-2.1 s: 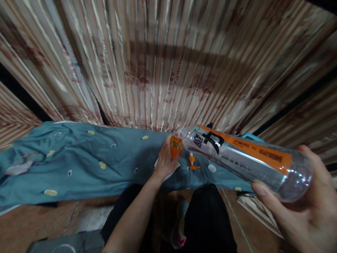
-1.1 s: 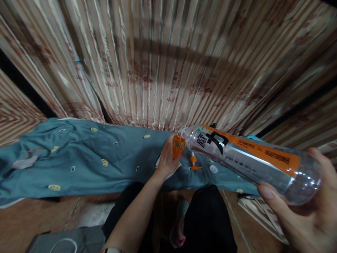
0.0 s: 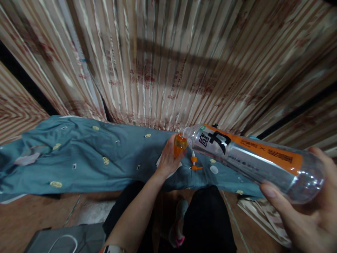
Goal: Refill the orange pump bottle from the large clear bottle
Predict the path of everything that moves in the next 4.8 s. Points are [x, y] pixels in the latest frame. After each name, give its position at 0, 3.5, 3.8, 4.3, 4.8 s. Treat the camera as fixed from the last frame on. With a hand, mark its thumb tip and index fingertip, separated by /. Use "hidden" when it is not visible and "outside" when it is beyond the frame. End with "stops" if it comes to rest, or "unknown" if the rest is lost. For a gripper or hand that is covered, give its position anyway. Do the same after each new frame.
large clear bottle with orange label: [253, 158] [252, 152] stops
right hand: [250, 183]/[312, 152] [255, 175]/[312, 142] [253, 175]/[312, 140] [253, 174]/[312, 138] [254, 175]/[313, 136]

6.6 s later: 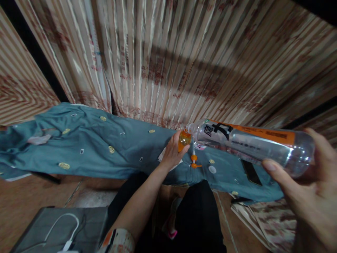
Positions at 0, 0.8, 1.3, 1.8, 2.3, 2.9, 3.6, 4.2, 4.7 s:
large clear bottle with orange label: [251, 143] [251, 142] [251, 140] [251, 140] [251, 138] [251, 136] [250, 134] [249, 133] [247, 131]
right hand: [254, 163]/[305, 129] [254, 162]/[306, 127] [254, 161]/[306, 124] [254, 161]/[306, 122] [254, 160]/[306, 119] [256, 157]/[303, 116] [259, 154]/[305, 110] [260, 151]/[303, 108] [260, 148]/[300, 104]

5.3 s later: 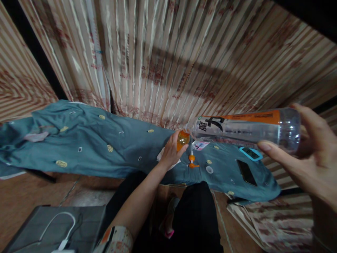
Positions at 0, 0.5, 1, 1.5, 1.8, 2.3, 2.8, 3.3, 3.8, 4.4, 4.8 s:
large clear bottle with orange label: [243, 129] [242, 127] [243, 125] [243, 121] [243, 120] [244, 119] [243, 115] [241, 113] [240, 110] [239, 109] [238, 108]
right hand: [254, 147]/[290, 104] [251, 146]/[288, 102] [256, 143]/[288, 99] [263, 132]/[284, 93] [268, 133]/[284, 93] [264, 127]/[279, 90] [263, 120]/[276, 87] [260, 116]/[273, 82] [258, 115]/[269, 77] [256, 113]/[269, 75] [255, 113]/[266, 76]

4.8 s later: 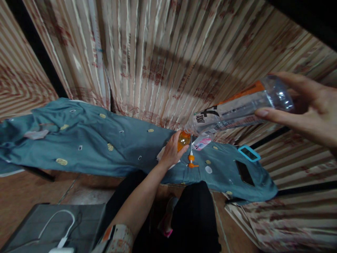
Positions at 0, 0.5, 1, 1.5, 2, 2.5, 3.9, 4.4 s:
large clear bottle with orange label: [239, 110] [244, 120] [223, 144] [210, 158] [174, 156] [144, 135] [139, 125] [139, 125]
left hand: [187, 146]/[181, 131] [187, 145]/[181, 131] [187, 146]/[180, 130] [189, 147]/[178, 130] [160, 135]/[155, 124] [154, 143]/[141, 131] [183, 150]/[162, 127] [182, 157]/[167, 135]
right hand: [255, 114]/[266, 79] [263, 127]/[275, 98] unknown

